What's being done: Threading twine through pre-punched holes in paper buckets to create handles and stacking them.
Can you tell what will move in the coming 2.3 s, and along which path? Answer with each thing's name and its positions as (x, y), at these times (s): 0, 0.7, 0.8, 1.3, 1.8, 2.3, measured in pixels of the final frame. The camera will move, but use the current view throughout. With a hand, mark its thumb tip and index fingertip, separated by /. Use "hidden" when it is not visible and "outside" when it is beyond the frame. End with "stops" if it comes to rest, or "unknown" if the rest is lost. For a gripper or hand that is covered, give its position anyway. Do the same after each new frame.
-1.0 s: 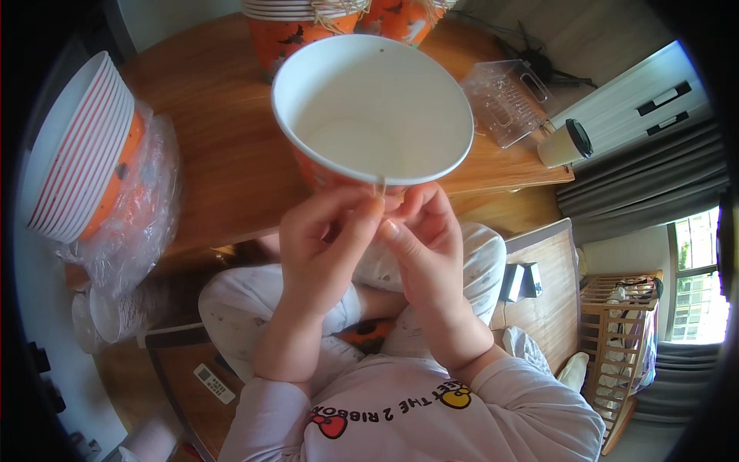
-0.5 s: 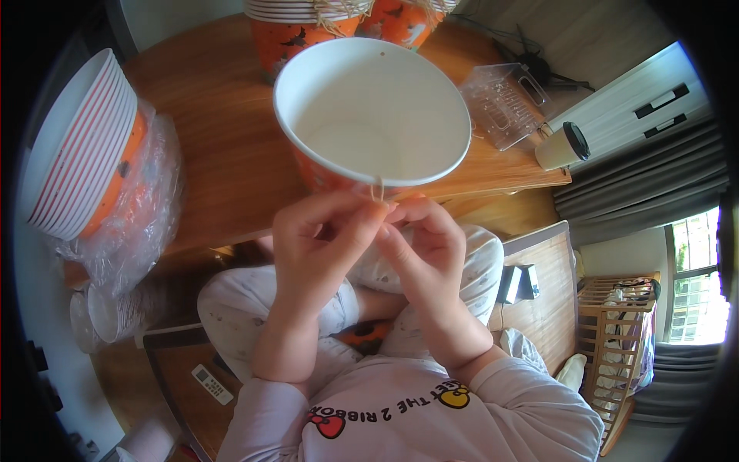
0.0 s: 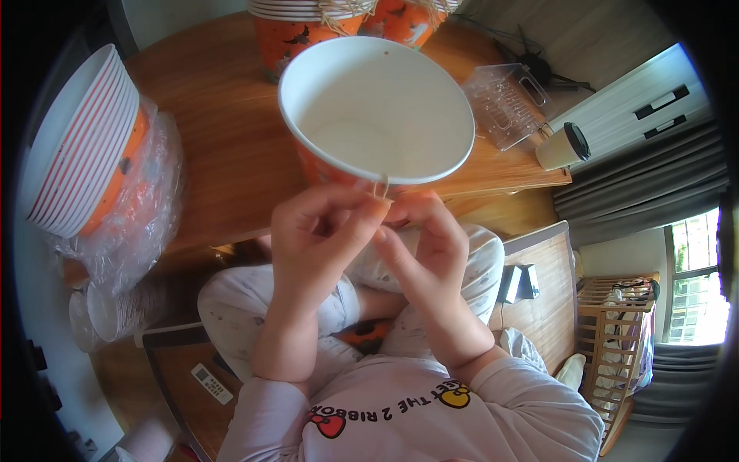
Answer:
piece of tan twine: (382, 193) (381, 196) (382, 196) (386, 207) (388, 212) (390, 217)
left hand: (377, 205)/(372, 195) (374, 205)/(373, 189) (374, 207)/(373, 191) (373, 232)/(376, 227) (384, 223)/(386, 216) (375, 233)/(384, 228)
right hand: (374, 229)/(383, 215) (382, 240)/(385, 228) (384, 240)/(386, 230) (390, 249)/(413, 211) (391, 265)/(421, 232) (382, 266)/(404, 250)

